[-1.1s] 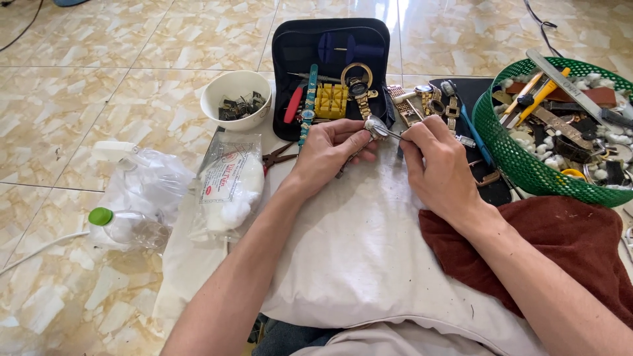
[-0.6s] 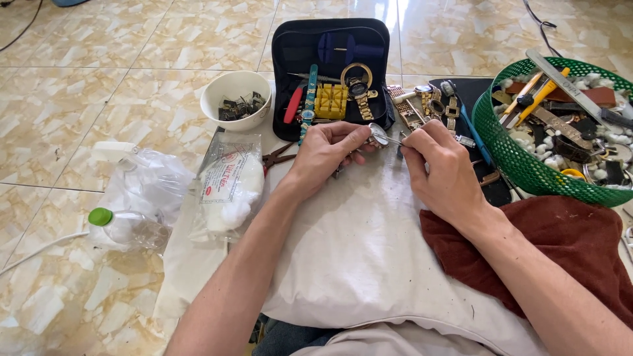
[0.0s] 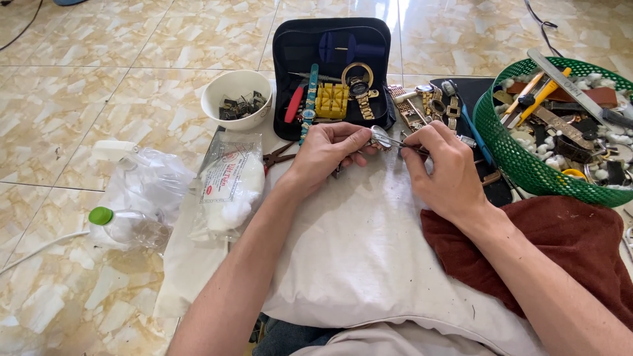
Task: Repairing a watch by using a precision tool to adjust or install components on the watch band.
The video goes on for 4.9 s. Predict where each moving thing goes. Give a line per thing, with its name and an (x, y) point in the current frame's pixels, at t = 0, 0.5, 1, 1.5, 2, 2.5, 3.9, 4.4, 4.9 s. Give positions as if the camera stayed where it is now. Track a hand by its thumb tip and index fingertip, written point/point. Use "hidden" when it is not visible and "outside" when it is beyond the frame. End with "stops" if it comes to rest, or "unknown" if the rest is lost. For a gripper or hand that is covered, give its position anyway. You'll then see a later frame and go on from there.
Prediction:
metal tweezers with cotton tip: (402, 144) (399, 137) (400, 138) (398, 146) (406, 136) (402, 140) (404, 150) (415, 142) (405, 147)
left hand: (367, 131)/(371, 131) (373, 140)/(373, 132) (377, 152)/(375, 134) (372, 153)/(370, 134) (372, 156)/(372, 138) (374, 152)/(372, 137) (362, 131)/(358, 137) unknown
right hand: (406, 149)/(406, 146) (409, 143)/(408, 142) (409, 143)/(411, 145) (407, 152)/(409, 150) (417, 142)/(418, 143) (412, 148)/(414, 148) (412, 155)/(414, 155) (417, 150)/(419, 152) (412, 151)/(414, 152)

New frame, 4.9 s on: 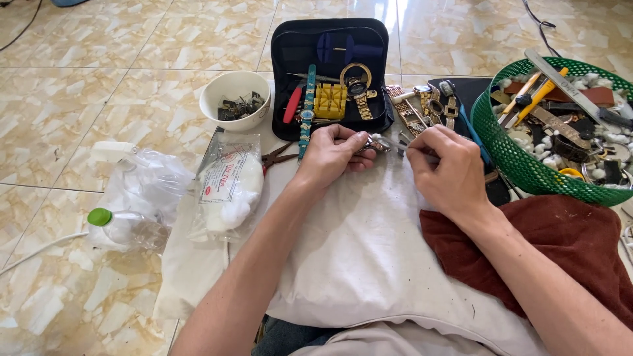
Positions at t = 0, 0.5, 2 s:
left hand: (362, 133)/(358, 139) (361, 133)/(358, 138) (371, 147)/(361, 148)

